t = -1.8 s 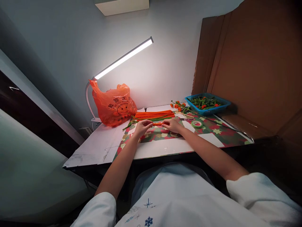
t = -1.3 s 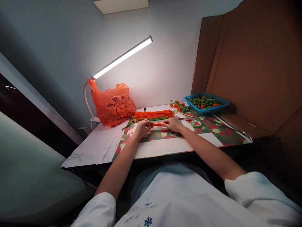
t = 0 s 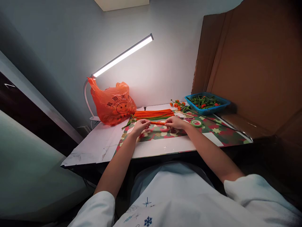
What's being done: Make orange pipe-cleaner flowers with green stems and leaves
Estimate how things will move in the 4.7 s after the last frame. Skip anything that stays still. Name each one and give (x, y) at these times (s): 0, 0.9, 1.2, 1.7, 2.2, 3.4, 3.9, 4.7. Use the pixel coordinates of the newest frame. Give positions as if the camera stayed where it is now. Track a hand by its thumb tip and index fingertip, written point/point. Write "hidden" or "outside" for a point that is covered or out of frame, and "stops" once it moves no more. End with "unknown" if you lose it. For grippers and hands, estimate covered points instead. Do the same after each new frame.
left hand: (152, 121)/(150, 124) (146, 116)/(146, 115) (146, 116)/(146, 115) (150, 118)/(148, 122) (153, 121)/(151, 124) (155, 125)/(152, 127) (156, 126)/(156, 129) (158, 129)/(158, 128)
right hand: (164, 125)/(166, 128) (160, 123)/(162, 127) (160, 124)/(160, 126) (158, 128)/(160, 130) (157, 126)/(158, 127) (164, 125)/(163, 125) (162, 126)/(163, 130) (160, 127)/(163, 130)

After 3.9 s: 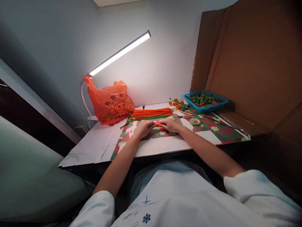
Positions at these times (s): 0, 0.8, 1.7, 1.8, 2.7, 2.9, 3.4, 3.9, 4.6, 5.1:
orange pipe cleaner coiled on wooden stick: (157, 125) (156, 126) (157, 126) (157, 126) (157, 125) (157, 124) (156, 121) stops
left hand: (155, 125)/(155, 128) (157, 128)/(157, 127) (158, 127)/(159, 128) (158, 127)/(159, 128) (156, 123)/(156, 124) (155, 122)/(155, 123) (158, 123)/(157, 121) (156, 121)/(155, 121) (156, 121)/(155, 123) (154, 120)/(158, 119)

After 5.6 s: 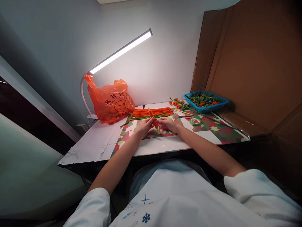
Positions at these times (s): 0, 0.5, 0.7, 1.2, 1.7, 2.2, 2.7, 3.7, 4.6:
orange pipe cleaner coiled on wooden stick: (154, 122) (157, 127) (157, 127) (158, 127) stops
left hand: (154, 118)/(156, 120) (159, 124)/(157, 128) (159, 124)/(157, 128) (159, 125)/(160, 126) (160, 126)/(159, 125) (160, 126)/(160, 125) (160, 126)/(161, 125) (160, 127)/(160, 128) (160, 127)/(160, 128)

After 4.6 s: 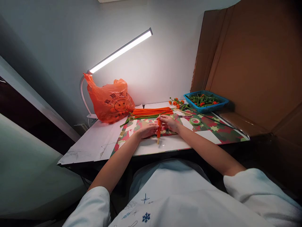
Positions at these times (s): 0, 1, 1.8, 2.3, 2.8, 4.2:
right hand: (157, 117)/(157, 120) (157, 118)/(157, 121) (158, 116)/(159, 119) (158, 118)/(163, 120) (158, 116)/(164, 120) (157, 115)/(161, 122)

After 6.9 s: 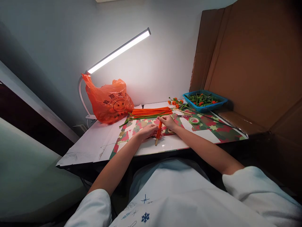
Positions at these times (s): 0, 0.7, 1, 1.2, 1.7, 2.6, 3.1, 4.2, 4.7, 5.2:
orange pipe cleaner coiled on wooden stick: (159, 130) (158, 130) (158, 129) (158, 129) (157, 128) (156, 116) (156, 116) (155, 116) (155, 122) (156, 120)
left hand: (161, 128)/(161, 131) (162, 128)/(162, 131) (162, 127)/(162, 131) (161, 125)/(162, 130) (161, 124)/(160, 129) (149, 117)/(146, 117) (150, 118)/(146, 117) (151, 119)/(149, 119) (151, 119)/(150, 120) (150, 122)/(150, 118)
right hand: (157, 116)/(165, 122) (157, 117)/(166, 122) (157, 116)/(166, 121) (157, 116)/(166, 121) (159, 114)/(165, 120) (164, 112)/(165, 114) (162, 114)/(164, 116) (161, 114)/(163, 118) (159, 123)/(160, 123) (160, 121)/(161, 122)

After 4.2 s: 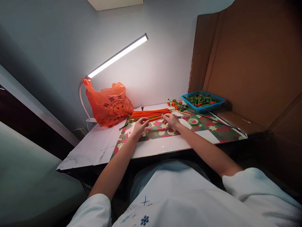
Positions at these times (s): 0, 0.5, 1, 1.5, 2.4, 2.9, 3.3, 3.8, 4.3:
orange pipe cleaner coiled on wooden stick: (155, 118) (154, 123) (156, 122) (153, 121) (153, 124) (152, 120) (150, 121) (148, 120) (148, 120)
right hand: (160, 116)/(162, 119) (159, 124)/(160, 125) (160, 123)/(161, 123) (155, 124)/(157, 125) (153, 127)/(158, 129) (153, 123)/(155, 127) (153, 123)/(155, 128) (153, 124)/(159, 130) (153, 125)/(156, 129)

